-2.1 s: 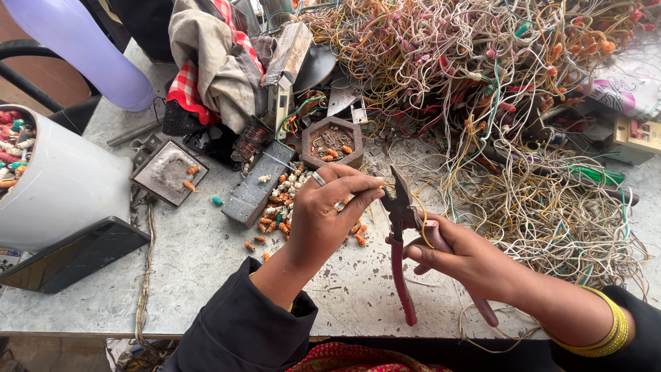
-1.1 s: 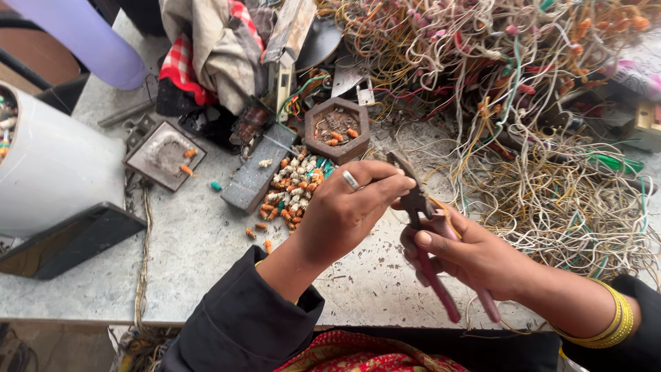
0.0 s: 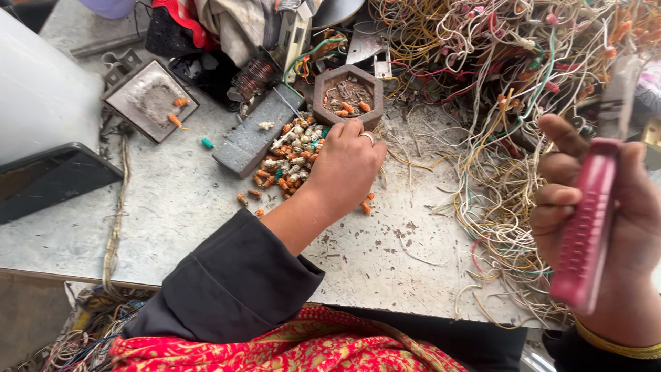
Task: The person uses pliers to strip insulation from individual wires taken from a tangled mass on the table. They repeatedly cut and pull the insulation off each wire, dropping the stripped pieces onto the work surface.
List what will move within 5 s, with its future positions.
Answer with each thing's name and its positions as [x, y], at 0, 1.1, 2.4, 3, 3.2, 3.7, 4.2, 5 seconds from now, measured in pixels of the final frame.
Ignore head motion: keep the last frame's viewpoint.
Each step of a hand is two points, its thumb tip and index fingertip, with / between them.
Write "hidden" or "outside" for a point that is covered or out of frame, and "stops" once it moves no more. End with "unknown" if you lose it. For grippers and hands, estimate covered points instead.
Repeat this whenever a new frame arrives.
red-handled pliers: [599, 181] [614, 171] [484, 183] [483, 170] [483, 167] [495, 161] [506, 160] [524, 154]
yellow wire with orange cap: hidden hidden [499, 33] [515, 64] [521, 85] [532, 105] [533, 111] hidden
left hand: [366, 162]/[372, 157] [515, 91]/[507, 76] [484, 45]/[482, 8] [494, 64]/[510, 42] [501, 81]/[519, 66] [515, 106]/[520, 90] [519, 112]/[526, 92] [492, 57]/[494, 41]
right hand: [647, 153]/[554, 143] [656, 137]/[587, 122] [475, 206]/[459, 156] [484, 189]/[473, 141] [485, 185]/[482, 137] [493, 178]/[497, 129] [502, 174]/[510, 122] [520, 155]/[509, 143]

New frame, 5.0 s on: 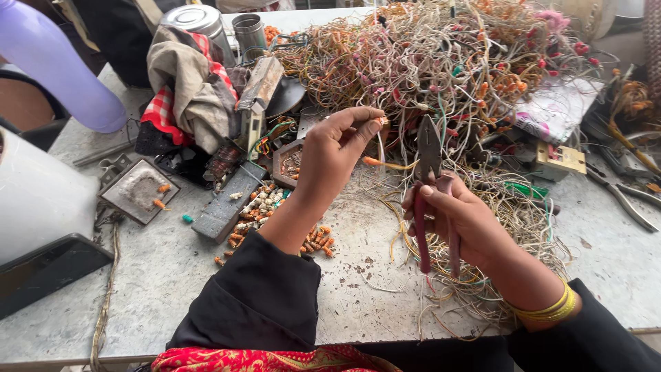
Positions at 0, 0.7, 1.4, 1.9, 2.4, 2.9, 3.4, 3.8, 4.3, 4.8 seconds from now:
red-handled pliers: [432, 188] [414, 201] [423, 200] [425, 201] [426, 202] [429, 202] [478, 190] [474, 189] [422, 211] [424, 212]
white wire with small cap: [381, 139] [402, 143] [411, 154] [417, 160] [420, 155] [420, 152] hidden hidden hidden hidden
yellow wire with orange cap: [388, 164] [388, 164] [388, 164] [388, 164] [388, 164] [388, 164] [388, 164] [373, 176] [411, 132] [456, 125]
left hand: [377, 127]/[378, 117] [388, 139]/[394, 130] [405, 162]/[403, 151] [412, 162]/[413, 151] [414, 161]/[414, 149] [414, 157]/[415, 147] [352, 177]/[357, 177] [370, 176]/[374, 175] [399, 144]/[401, 130] [411, 144]/[419, 128]
right hand: [427, 189]/[421, 182] [413, 210]/[404, 184] [417, 203]/[411, 190] [411, 211]/[414, 189] [415, 204]/[404, 198] [413, 206]/[409, 231] [505, 162]/[454, 170] [479, 172]/[430, 171] [410, 214]/[393, 190] [407, 222]/[400, 184]

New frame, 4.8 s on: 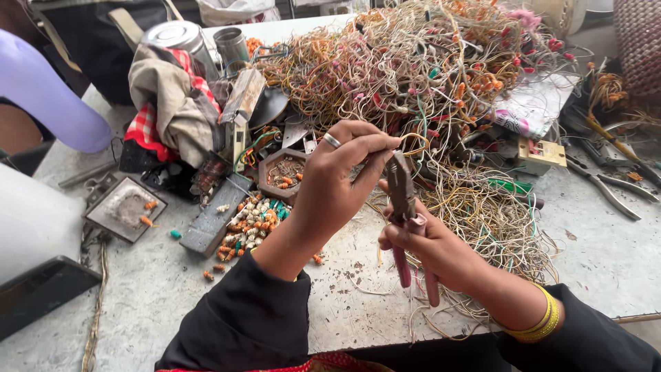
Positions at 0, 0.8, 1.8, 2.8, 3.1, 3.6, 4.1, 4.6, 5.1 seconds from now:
red-handled pliers: [408, 219] [408, 217] [428, 220] [499, 192] [507, 173] [479, 177] [488, 173] [543, 165] [542, 152]
yellow wire with orange cap: [413, 139] [418, 154] [436, 160] hidden hidden hidden hidden hidden hidden
left hand: [387, 155]/[392, 139] [393, 172]/[396, 160] [421, 201]/[424, 185] [329, 206]/[333, 207] [323, 210]/[325, 209] [319, 195]/[322, 193] [339, 203]/[347, 202] [305, 200]/[307, 202] [414, 171]/[419, 156]
right hand: [391, 230]/[384, 192] [396, 229]/[388, 196] [401, 228]/[397, 231] [544, 166]/[493, 153] [553, 161]/[494, 154] [473, 159]/[460, 144] [477, 160]/[471, 146] [549, 139]/[553, 131] [535, 134]/[539, 115]

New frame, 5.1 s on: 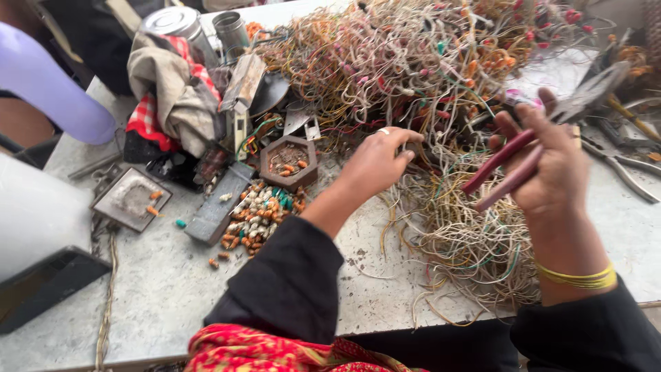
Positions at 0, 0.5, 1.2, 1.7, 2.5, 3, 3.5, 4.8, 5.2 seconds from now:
red-handled pliers: [542, 134] [438, 174] [439, 176] [460, 168] [425, 189] [419, 194] [412, 193] [425, 179] [394, 165]
left hand: [411, 156]/[416, 140] [383, 107]/[397, 88] [383, 134]/[395, 125] [398, 147]/[423, 129] [383, 140]/[391, 128] [381, 120]/[378, 118] [386, 125]/[380, 121] [378, 118]/[373, 120] [366, 105]/[363, 100]
right hand: [535, 116]/[540, 96] [424, 172]/[408, 152] [425, 165]/[413, 150] [451, 154]/[445, 141] [424, 164]/[398, 163] [417, 168]/[392, 173] [415, 170]/[391, 175] [411, 189]/[411, 167] [398, 187]/[397, 167]

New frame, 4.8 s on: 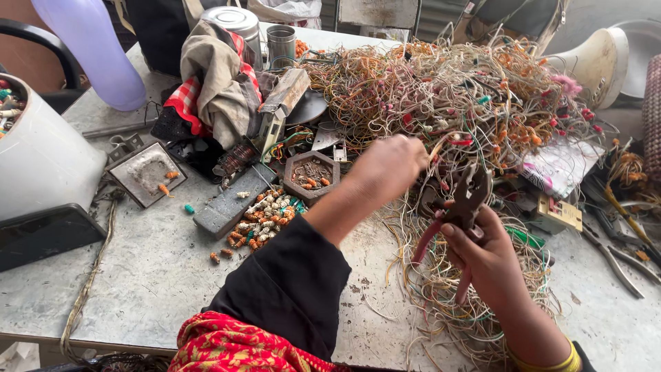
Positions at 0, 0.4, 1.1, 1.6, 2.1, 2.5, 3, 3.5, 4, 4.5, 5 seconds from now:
red-handled pliers: [462, 222] [429, 203] [434, 202] [436, 192] [443, 189] [448, 195] [453, 203] [442, 210] stops
long yellow wire strand with cap: [440, 144] [429, 141] [414, 144] [416, 146] [424, 145] [431, 152] [410, 140] [426, 145] [441, 143] stops
left hand: [426, 157]/[419, 158] [418, 143]/[415, 138] [423, 152]/[421, 149] [425, 154]/[423, 151] [432, 152]/[431, 145] [438, 158]/[438, 149] [420, 142]/[415, 137] [427, 147]/[429, 139] [433, 140]/[434, 140] [433, 143]/[433, 143] [438, 139]/[434, 141]
right hand: [448, 229]/[448, 208] [430, 225]/[430, 206] [437, 222]/[436, 197] [451, 206]/[437, 184] [455, 199]/[443, 180] [445, 207]/[436, 196] [459, 212]/[435, 196] [452, 217]/[427, 204] [453, 219]/[426, 206] [458, 217]/[432, 204] [452, 220]/[431, 206]

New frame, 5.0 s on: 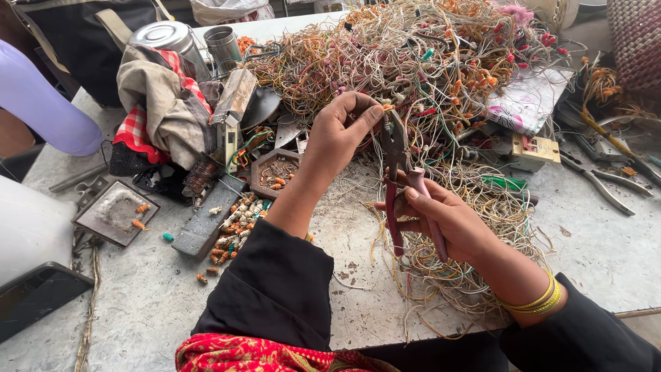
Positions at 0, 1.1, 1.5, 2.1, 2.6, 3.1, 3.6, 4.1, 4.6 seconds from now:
long yellow wire strand with cap: [385, 107] [386, 116] [381, 117] [383, 115] [381, 113] [387, 118] [359, 145] [368, 99] hidden
left hand: [379, 110]/[377, 112] [392, 131]/[397, 102] [382, 126]/[385, 105] [379, 122]/[382, 101] [379, 120]/[378, 100] [380, 113]/[390, 103] [358, 119]/[378, 105] [356, 101]/[364, 87] [349, 96]/[353, 83]

